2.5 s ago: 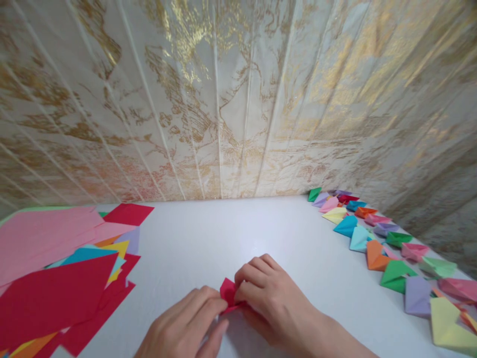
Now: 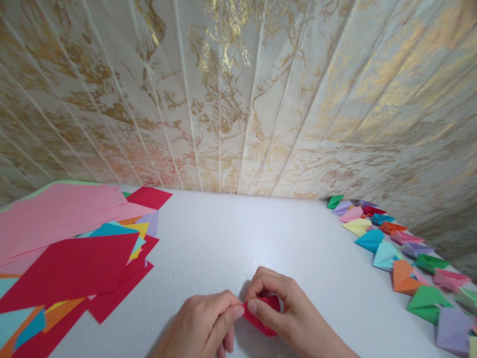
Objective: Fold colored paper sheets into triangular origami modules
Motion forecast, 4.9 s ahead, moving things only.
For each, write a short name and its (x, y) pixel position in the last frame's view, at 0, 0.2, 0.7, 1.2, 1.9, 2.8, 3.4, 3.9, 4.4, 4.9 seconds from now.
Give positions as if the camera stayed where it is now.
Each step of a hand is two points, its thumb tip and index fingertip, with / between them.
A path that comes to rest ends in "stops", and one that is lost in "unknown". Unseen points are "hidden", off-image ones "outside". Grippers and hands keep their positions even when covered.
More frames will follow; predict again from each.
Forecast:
red folded origami module: (263, 312) (265, 317) (260, 321) (244, 292) (253, 307) (259, 319) (261, 321) (248, 284) (248, 296) (249, 296)
left hand: (243, 303)/(232, 344) (245, 308)/(232, 345) (247, 303)/(248, 318) (246, 289)/(240, 313) (248, 292)/(244, 320) (245, 302)/(248, 323) (243, 309)/(245, 331) (232, 283)/(232, 281) (236, 290)/(240, 295) (238, 295)/(236, 294)
right hand: (243, 301)/(250, 316) (243, 303)/(252, 322) (248, 294)/(261, 311) (246, 316)/(239, 319) (247, 306)/(251, 317) (245, 296)/(262, 301) (241, 314)/(250, 329) (269, 263)/(275, 275) (247, 303)/(242, 290) (244, 301)/(239, 291)

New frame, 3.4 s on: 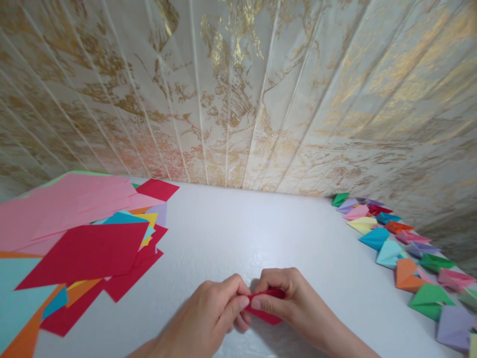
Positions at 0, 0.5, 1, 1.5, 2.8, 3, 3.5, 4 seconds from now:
red folded origami module: (265, 307) (254, 273) (254, 283) (254, 284) (258, 280) (261, 289) (255, 276) (265, 266)
left hand: (248, 295)/(250, 316) (239, 271)/(238, 269) (243, 277)/(246, 283) (244, 283)/(242, 281) (241, 283)/(239, 294) (242, 288)/(240, 300) (235, 274)/(231, 290) (243, 273)/(237, 293)
right hand: (247, 300)/(255, 314) (275, 254)/(280, 266) (254, 289)/(248, 278) (250, 288)/(245, 279) (253, 279)/(254, 288) (247, 286)/(250, 295) (262, 266)/(266, 283) (250, 287)/(249, 278)

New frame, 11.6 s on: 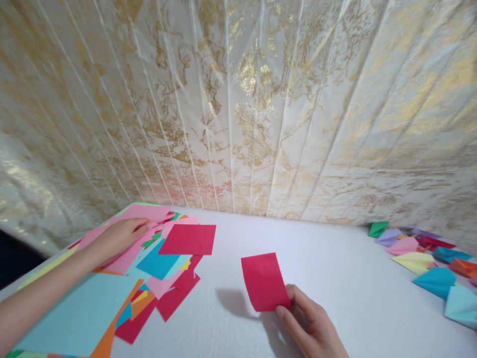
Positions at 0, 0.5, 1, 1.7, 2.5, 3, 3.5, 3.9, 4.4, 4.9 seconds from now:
small red paper sheet: (265, 282) (192, 308) (180, 319) (207, 286) (203, 324) (200, 354) (210, 352) outside outside outside
large red paper sheet: (189, 239) (189, 239) (189, 239) (185, 231) (182, 226) (180, 226) (180, 238) (181, 239) (181, 235) (188, 240)
pink paper strips: (138, 239) (136, 270) (133, 340) (168, 286) (166, 326) (164, 356) (198, 357) outside outside outside
teal paper sheet: (158, 262) (158, 262) (158, 262) (158, 262) (168, 249) (166, 250) hidden hidden hidden hidden
right hand: (279, 302)/(273, 313) (210, 289)/(209, 291) (195, 307)/(200, 266) (207, 294)/(206, 289) unknown

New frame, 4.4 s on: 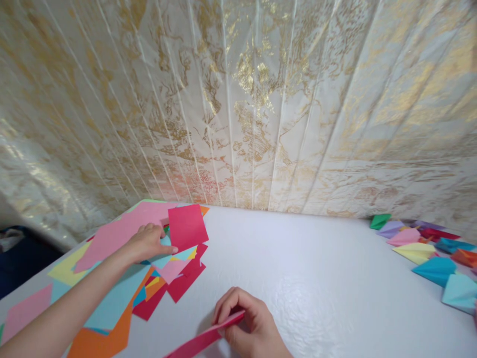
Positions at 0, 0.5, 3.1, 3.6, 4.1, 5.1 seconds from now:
small red paper sheet: (205, 339) (207, 340) (215, 329) (207, 344) (203, 345) (158, 283)
pink paper strips: (205, 332) (212, 330) outside outside outside (116, 317)
large light blue sheet with orange sheet beneath: (116, 301) (116, 301) (116, 301) (144, 252) (159, 226) (163, 233)
small light blue paper sheet: (165, 251) hidden (186, 325) (181, 328) (175, 333) (145, 265)
pink and green paper sheets: (26, 311) (26, 311) (26, 311) (26, 311) (26, 311) (36, 328)
right hand: (218, 333)/(222, 324) (221, 336)/(222, 331) (223, 316)/(231, 283) (218, 327)/(222, 297) (215, 327)/(225, 320) outside/(205, 354)

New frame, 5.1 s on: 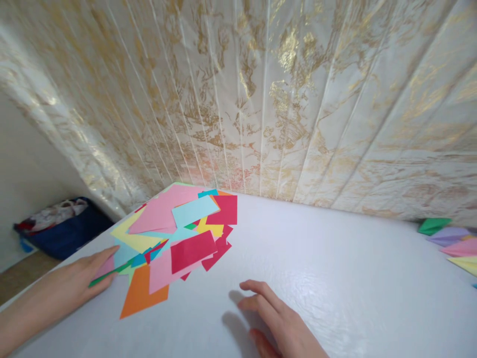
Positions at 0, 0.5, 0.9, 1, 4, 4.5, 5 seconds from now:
small red paper sheet: (193, 252) (193, 252) (193, 252) (193, 252) (330, 295) stops
pink and green paper sheets: (108, 268) (101, 283) (93, 299) (93, 299) hidden hidden hidden
right hand: (261, 337)/(236, 313) (273, 329)/(258, 315) (273, 331)/(260, 318) (275, 334)/(260, 318) (338, 292)/(327, 287) stops

